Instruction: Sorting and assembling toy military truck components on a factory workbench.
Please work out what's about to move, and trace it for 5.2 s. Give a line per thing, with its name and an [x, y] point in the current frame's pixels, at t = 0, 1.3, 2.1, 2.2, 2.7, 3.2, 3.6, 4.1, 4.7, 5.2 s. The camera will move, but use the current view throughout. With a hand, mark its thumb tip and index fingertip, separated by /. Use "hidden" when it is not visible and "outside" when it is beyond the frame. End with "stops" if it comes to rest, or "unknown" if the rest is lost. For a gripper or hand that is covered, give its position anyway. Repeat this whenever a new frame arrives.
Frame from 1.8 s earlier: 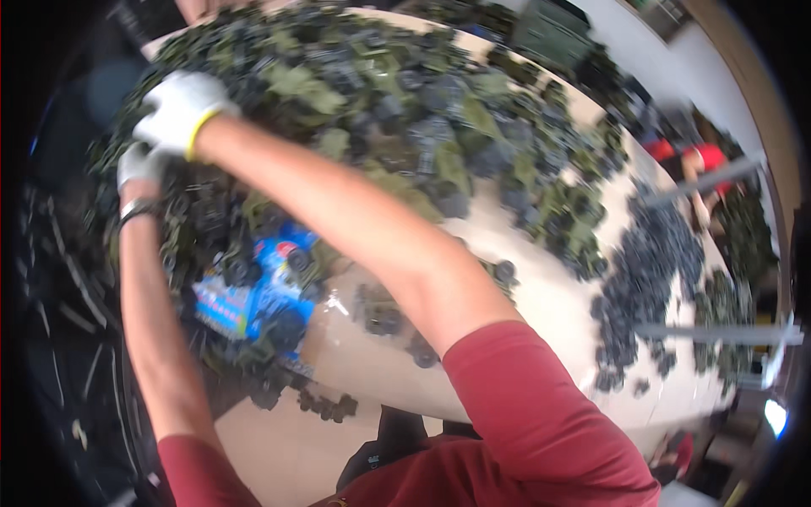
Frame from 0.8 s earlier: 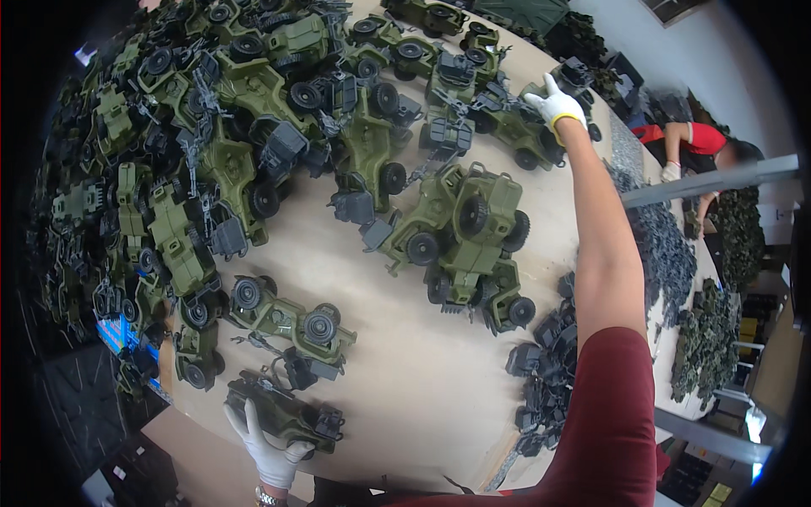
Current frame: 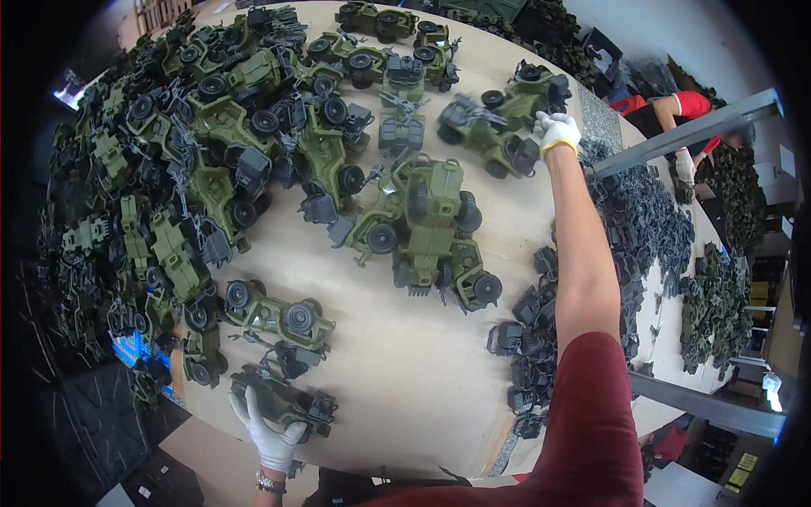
green toy jeep with grey gun: [284, 399] [284, 399] [286, 399] [289, 396] [288, 351] [255, 323] [254, 318] [254, 318] [216, 312] [201, 302]
green toy jeep with grey gun: [488, 136] [488, 136] [488, 136] [487, 139] [439, 179] [375, 214] hidden hidden hidden hidden
green toy jeep: [530, 96] [567, 107] [545, 100] stops
tangled bunch of green toy jeeps: [428, 224] [428, 224] [428, 224] [428, 224] [399, 275] [326, 299] [321, 285] [281, 295] [220, 267] [202, 277]
green toy jeep: [276, 317] [276, 317] [276, 317] [276, 317] [263, 285] [223, 278] hidden hidden hidden hidden
green toy jeep: [200, 342] [200, 342] [200, 342] [200, 342] [200, 342] [200, 342] [200, 342] [200, 342] [151, 345] [152, 343]
right hand: [542, 117]/[547, 109] [533, 135]/[581, 116] [560, 127]/[548, 130] [541, 128]/[526, 133] [468, 191]/[454, 173] [372, 219]/[367, 200] [387, 209]/[392, 193] [333, 357]/[328, 305] [259, 330]/[245, 287] [250, 329]/[245, 269]

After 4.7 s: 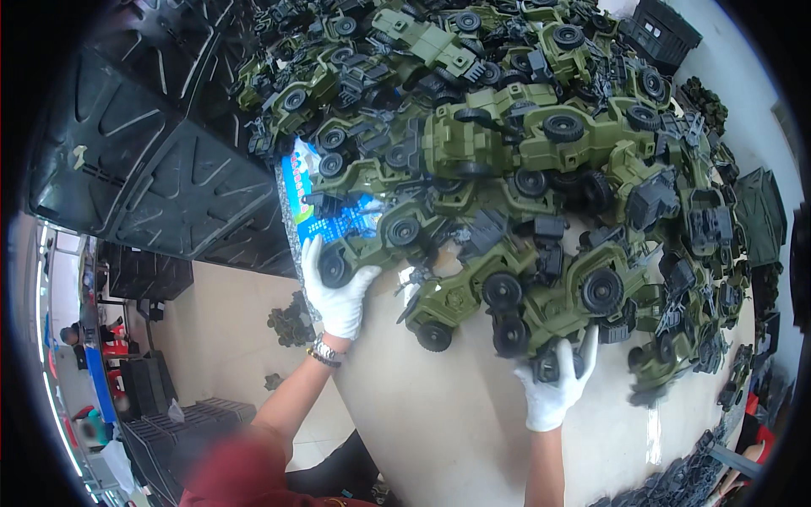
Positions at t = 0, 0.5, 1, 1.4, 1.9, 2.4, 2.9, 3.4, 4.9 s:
green toy jeep with grey gun: [466, 292] [470, 271] [467, 243] hidden hidden hidden hidden hidden hidden
tangled bunch of green toy jeeps: [570, 304] [564, 302] [553, 259] [524, 160] hidden hidden hidden hidden hidden
green toy jeep: [376, 245] [393, 249] [398, 243] [378, 139] hidden hidden hidden hidden hidden
green toy jeep: hidden hidden hidden hidden [381, 246] [381, 246] [423, 363] hidden hidden
bunch of green toy jeeps: hidden hidden hidden hidden hidden [377, 134] [377, 134] [377, 134] [364, 70]
left hand: [376, 267]/[320, 237] [382, 293]/[316, 237] [429, 318]/[359, 252] [361, 190]/[321, 156] [321, 118]/[325, 120] [346, 153]/[340, 149] [347, 168]/[355, 165] [362, 221]/[329, 188] [355, 148]/[301, 115]
right hand: [509, 367]/[561, 338] [519, 369]/[579, 327] [484, 330]/[572, 277] [467, 220]/[492, 181] [377, 20]/outside [351, 378]/[369, 311] [383, 411]/[417, 356] outside [392, 131]/[407, 95]

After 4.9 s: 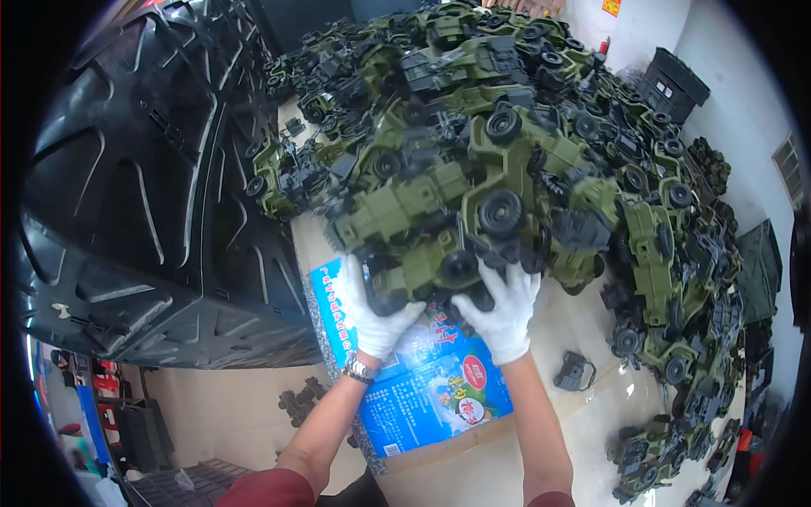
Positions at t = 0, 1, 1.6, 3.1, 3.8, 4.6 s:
bunch of green toy jeeps: [437, 228] [412, 203] hidden hidden hidden hidden
green toy jeep: [293, 457] [293, 457] [293, 457] [299, 458] [315, 454] [390, 445]
green toy jeep: hidden hidden hidden [371, 391] [407, 425] [409, 403]
left hand: [412, 304]/[347, 259] [403, 219]/[359, 180] [260, 501]/[258, 494] [291, 455]/[306, 463] [315, 457]/[317, 453] [384, 449]/[386, 440]
right hand: [460, 299]/[482, 260] [459, 250]/[465, 214] outside [367, 401]/[379, 377] [406, 428]/[409, 419] [408, 406]/[408, 404]

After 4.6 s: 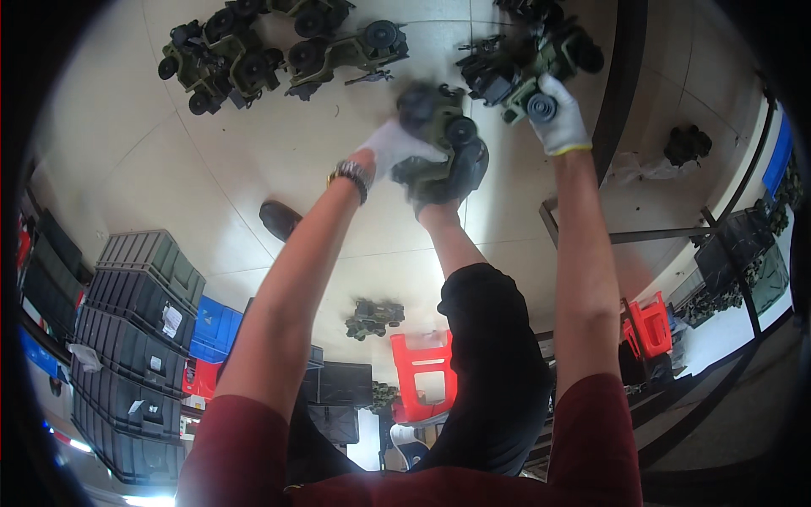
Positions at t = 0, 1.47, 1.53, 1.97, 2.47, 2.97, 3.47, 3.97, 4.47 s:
green toy jeep: [437, 146] [402, 176] [402, 176] [319, 212] [320, 415] hidden hidden hidden hidden
green toy jeep: [542, 70] [484, 66] [489, 72] [484, 137] [486, 491] hidden hidden hidden hidden
green toy jeep: [428, 112] [391, 145] [392, 146] [309, 166] hidden hidden hidden hidden hidden
left hand: [444, 163]/[432, 133] [415, 192]/[420, 175] [405, 190]/[415, 175] [312, 217]/[330, 206] [320, 419]/[358, 407] unknown
right hand: [542, 76]/[534, 70] [501, 72]/[490, 65] [503, 77]/[492, 67] [500, 165]/[487, 129] outside/[489, 469] unknown

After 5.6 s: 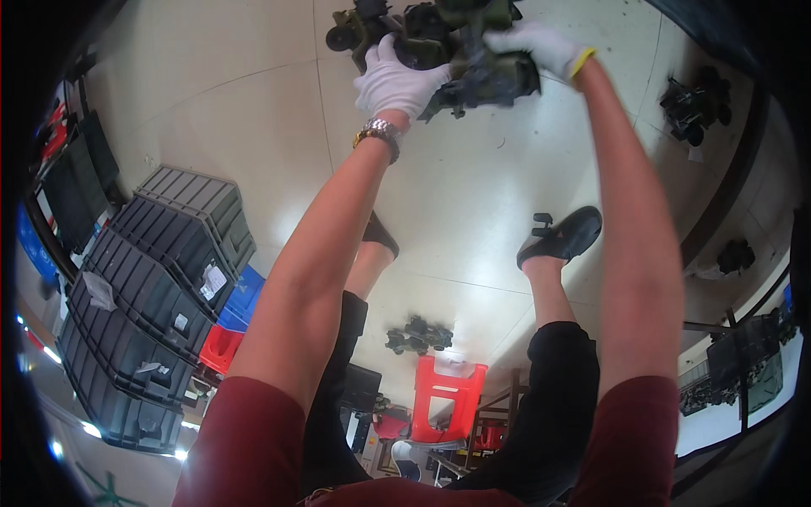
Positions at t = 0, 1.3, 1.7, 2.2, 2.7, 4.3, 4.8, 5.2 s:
bunch of green toy jeeps: [437, 48] [413, 188] [427, 346] hidden hidden hidden hidden hidden
green toy jeep: [694, 104] [694, 104] [694, 104] [694, 104] [694, 104] hidden [591, 170] [457, 193]
small dark plastic part: [542, 224] [542, 224] [542, 224] [542, 224] [542, 224] hidden [525, 262] hidden
left hand: [446, 74]/[381, 41] [388, 205]/[387, 192] [390, 366]/[388, 313] unknown
right hand: [484, 36]/[481, 47] [452, 208]/[455, 189] [471, 398]/[485, 359] unknown

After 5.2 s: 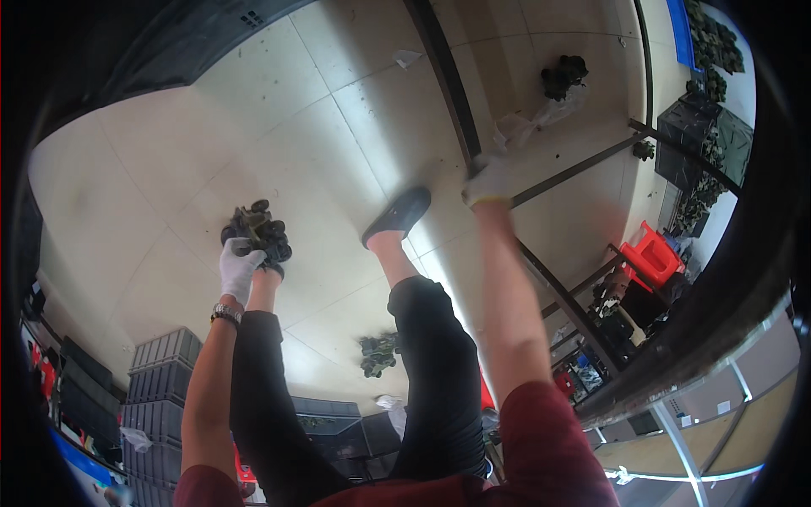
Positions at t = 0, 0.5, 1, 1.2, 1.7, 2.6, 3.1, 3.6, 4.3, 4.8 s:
green toy jeep: [257, 234] [300, 165] [285, 180] [295, 173] [308, 179] [372, 430] hidden hidden hidden hidden
green toy jeep: [564, 76] [564, 76] [583, 84] [577, 91] [564, 81] [487, 456] hidden hidden hidden hidden
left hand: [291, 235]/[282, 222] [304, 219]/[298, 201] [288, 193]/[258, 201] [310, 181]/[268, 186] [321, 184]/[323, 181] [387, 440]/[391, 422] unknown
right hand: [510, 154]/[512, 152] [598, 102]/[603, 94] [589, 102]/[594, 90] [566, 106]/[577, 101] [567, 103]/[586, 94] [482, 464]/[502, 442] unknown

